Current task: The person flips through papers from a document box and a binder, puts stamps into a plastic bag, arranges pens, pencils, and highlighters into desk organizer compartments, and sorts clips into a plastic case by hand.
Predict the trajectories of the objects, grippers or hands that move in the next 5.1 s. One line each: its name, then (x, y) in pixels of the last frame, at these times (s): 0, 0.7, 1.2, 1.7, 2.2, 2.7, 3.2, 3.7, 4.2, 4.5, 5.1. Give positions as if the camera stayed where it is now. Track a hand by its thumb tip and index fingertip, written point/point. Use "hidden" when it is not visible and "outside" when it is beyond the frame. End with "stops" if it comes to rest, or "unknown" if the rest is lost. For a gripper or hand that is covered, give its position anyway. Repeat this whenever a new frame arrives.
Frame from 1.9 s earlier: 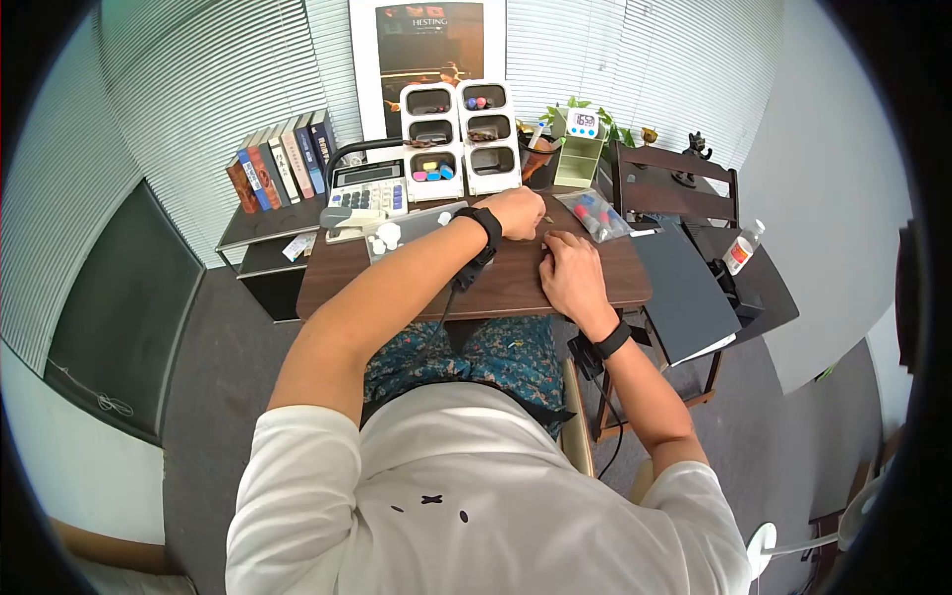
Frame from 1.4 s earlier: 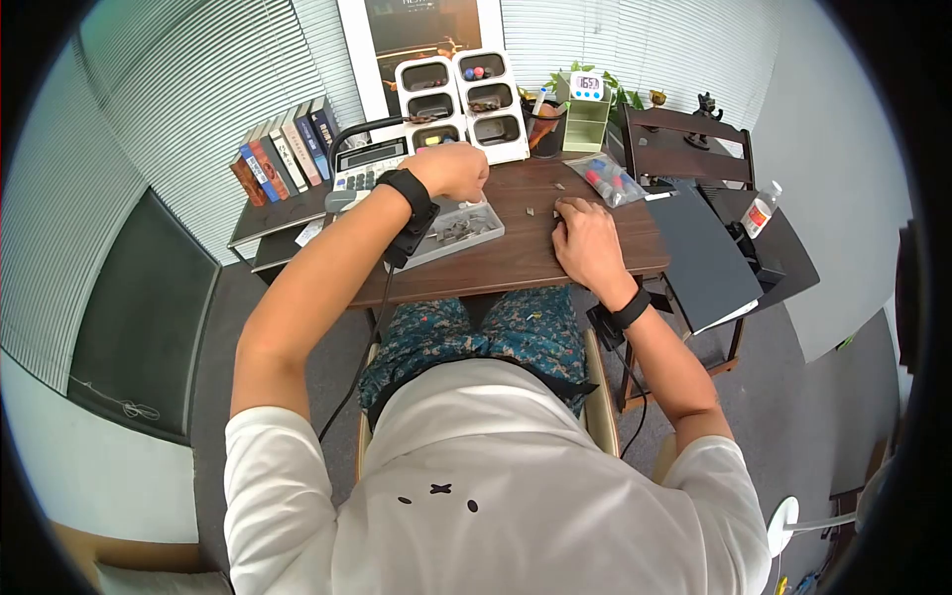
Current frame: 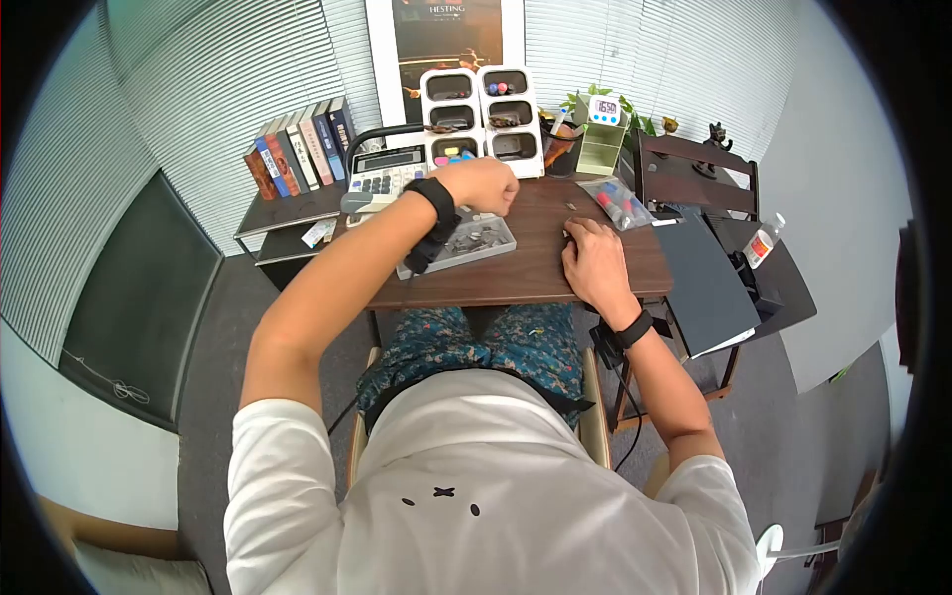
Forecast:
small silver clip: (541, 232) hidden hidden hidden hidden (552, 235) (495, 183) hidden hidden hidden hidden
left hand: (501, 212)/(499, 207) (561, 235)/(557, 226) (507, 206)/(499, 200) (523, 228)/(520, 223) (542, 233)/(545, 222) (541, 226)/(544, 219) (491, 207)/(493, 202) (540, 228)/(541, 216) (514, 205)/(516, 208) (502, 215)/(505, 215) (552, 231)/(555, 227)

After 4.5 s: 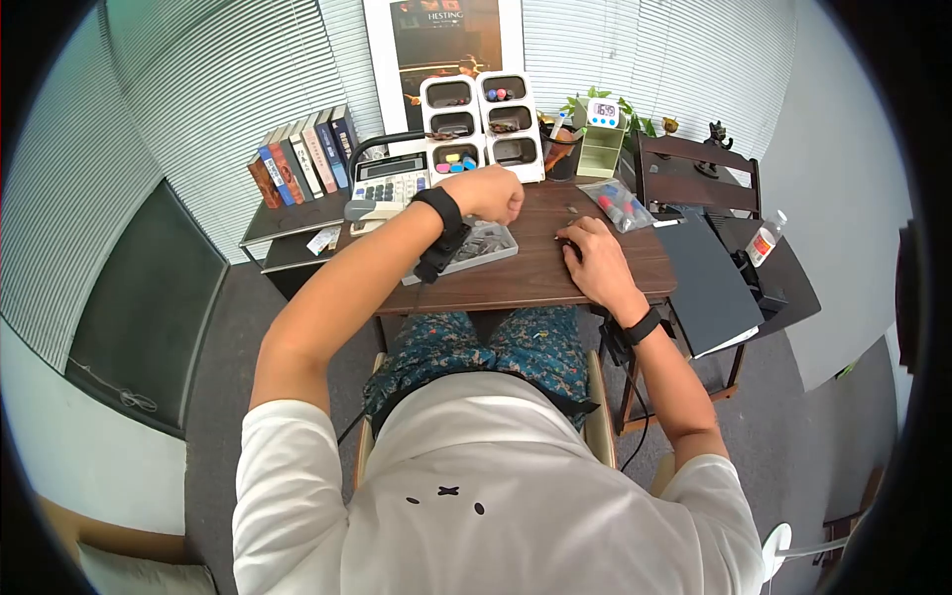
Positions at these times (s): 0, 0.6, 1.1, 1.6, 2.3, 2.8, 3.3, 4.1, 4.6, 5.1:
translucent plastic case: (460, 241) (460, 241) (460, 241) (460, 241) (460, 241) (460, 241) (460, 241) (400, 246) (407, 249) (427, 245)
left hand: (503, 220)/(506, 220) (554, 235)/(556, 231) (498, 219)/(494, 218) (565, 244)/(564, 235) (544, 232)/(538, 224) (529, 221)/(523, 224) (471, 222)/(464, 217) (408, 238)/(404, 221) (418, 264)/(415, 221) (442, 276)/(442, 234)
right hand: (571, 247)/(564, 236) (584, 244)/(582, 235) (579, 243)/(578, 236) (582, 242)/(581, 232) (580, 237)/(579, 230) (579, 246)/(581, 232) (586, 260)/(584, 256) (572, 249)/(567, 242) (570, 248)/(566, 245) (530, 215)/(524, 207)

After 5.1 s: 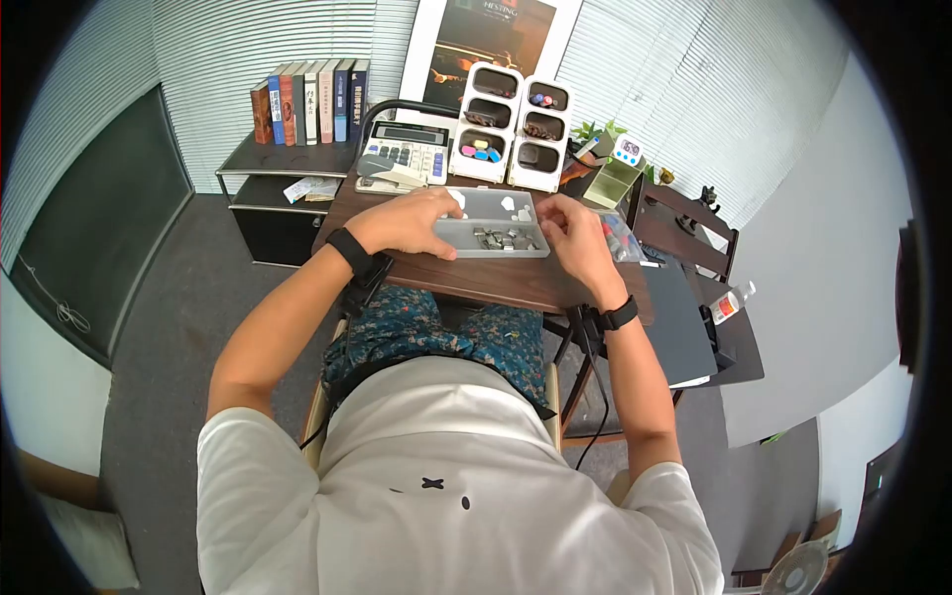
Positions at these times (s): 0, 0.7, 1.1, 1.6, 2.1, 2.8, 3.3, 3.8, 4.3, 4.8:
translucent plastic case: (489, 223) (489, 225) (488, 225) (486, 226) (487, 225) (484, 226) (482, 224) (480, 222) (542, 230) (547, 249)
left hand: (449, 257)/(456, 215) (449, 260)/(457, 216) (450, 261)/(456, 215) (449, 261)/(455, 216) (448, 261)/(456, 216) (448, 259)/(456, 215) (447, 259)/(455, 215) (445, 258)/(455, 206) (469, 182)/(450, 165) (465, 258)/(478, 240)
right hand: (551, 223)/(548, 214) (574, 251)/(572, 239) (577, 247)/(576, 239) (554, 235)/(555, 226) (543, 219)/(538, 208) (590, 268)/(587, 259) (533, 237)/(520, 232) (519, 249)/(494, 237) (550, 269)/(551, 254) (537, 263)/(535, 241)

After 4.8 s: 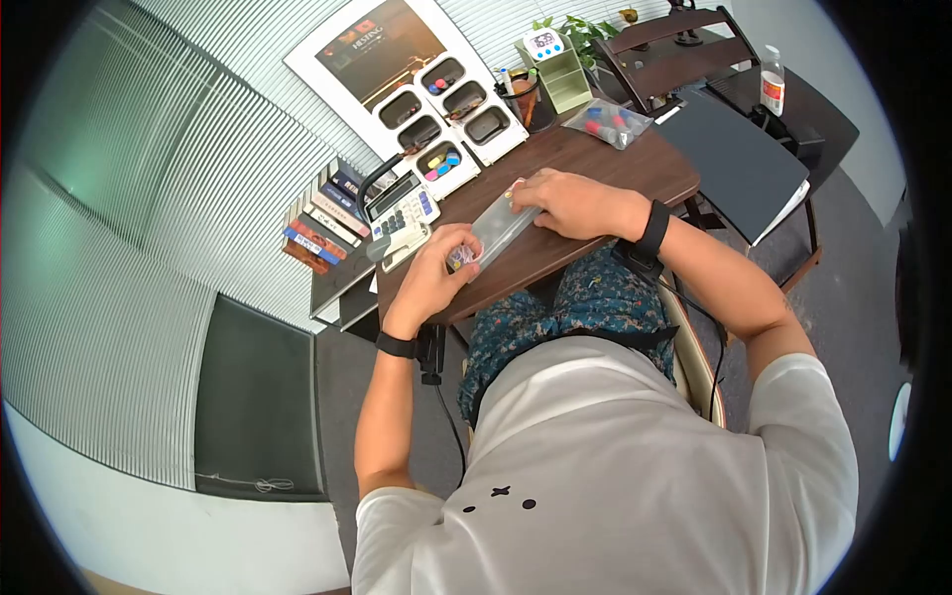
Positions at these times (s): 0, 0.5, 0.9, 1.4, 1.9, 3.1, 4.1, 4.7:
translucent plastic case: (495, 231) (497, 231) (493, 208) (493, 238) (484, 236) (486, 224) stops
left hand: (475, 271)/(473, 249) (486, 269)/(466, 245) (471, 242)/(453, 215) (479, 269)/(461, 237) (451, 234)/(445, 231) (450, 239)/(443, 257) stops
right hand: (538, 223)/(519, 209) (536, 231)/(516, 206) (533, 216)/(509, 181) (524, 230)/(511, 210) (511, 202)/(515, 191) (520, 238)/(502, 238) (524, 226)/(504, 228) (530, 222)/(516, 228)

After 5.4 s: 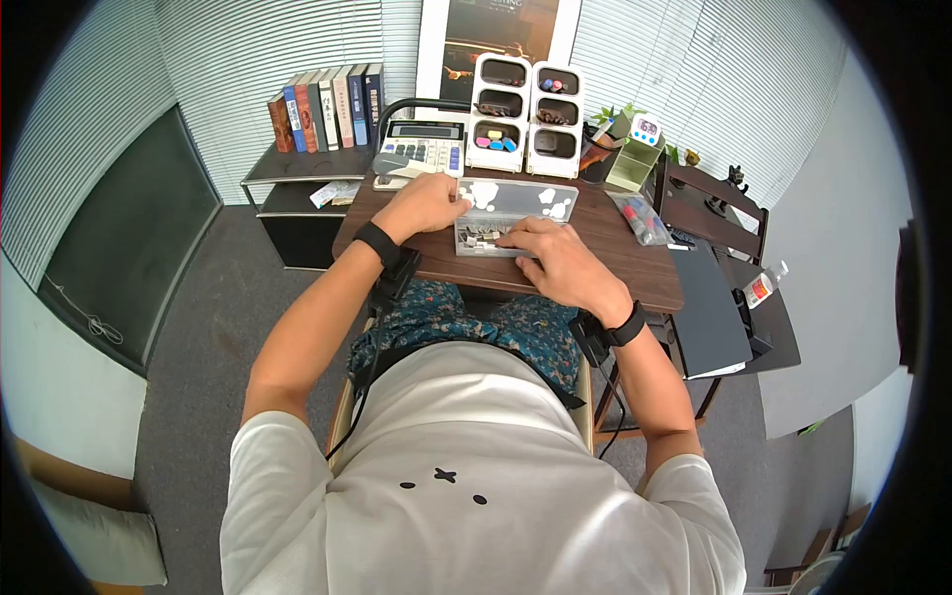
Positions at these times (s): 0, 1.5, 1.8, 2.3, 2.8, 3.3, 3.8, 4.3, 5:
small silver clip: hidden hidden hidden (517, 225) (529, 223) (541, 220) hidden hidden hidden
left hand: (468, 203)/(446, 209) (473, 233)/(477, 223) (474, 229)/(475, 223) (506, 227)/(506, 220) (503, 225)/(502, 213) (533, 219)/(535, 202) (535, 244)/(532, 235) (532, 224)/(530, 217) (530, 238)/(523, 233)
right hand: (530, 250)/(512, 241) (544, 239)/(535, 238) (543, 239)/(532, 236) (529, 233)/(530, 226) (549, 225)/(555, 224) (538, 227)/(545, 219) (580, 225)/(572, 220) (581, 231)/(572, 227) (574, 238)/(565, 238)

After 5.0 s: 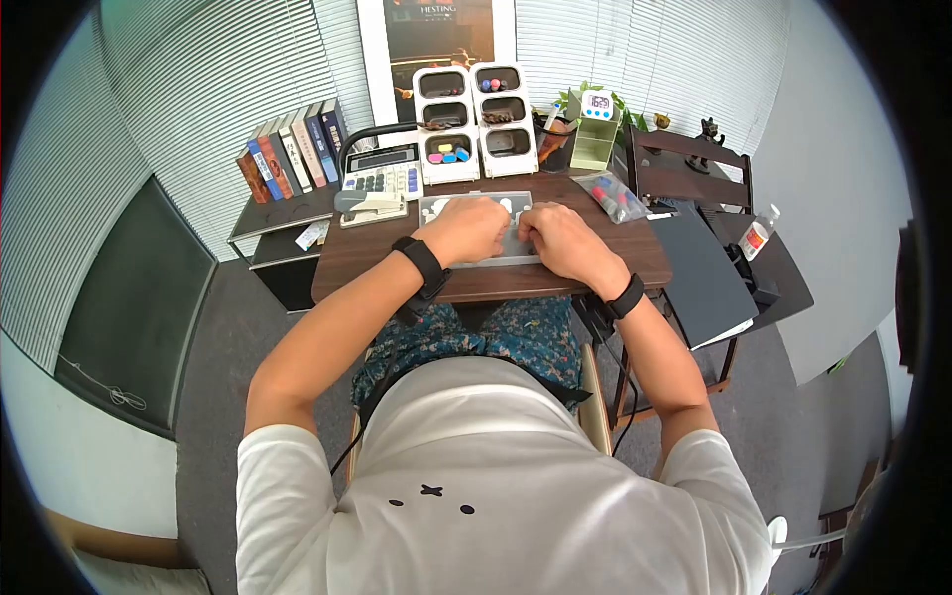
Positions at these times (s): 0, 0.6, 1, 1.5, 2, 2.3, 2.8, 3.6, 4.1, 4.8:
left hand: (495, 244)/(488, 241) (474, 240)/(472, 235) (472, 241)/(470, 235) (486, 235)/(484, 230) (486, 229)/(485, 225) (480, 249)/(478, 241) (495, 228)/(492, 221) (466, 256)/(464, 245) (487, 223)/(487, 216) (481, 260)/(476, 248)

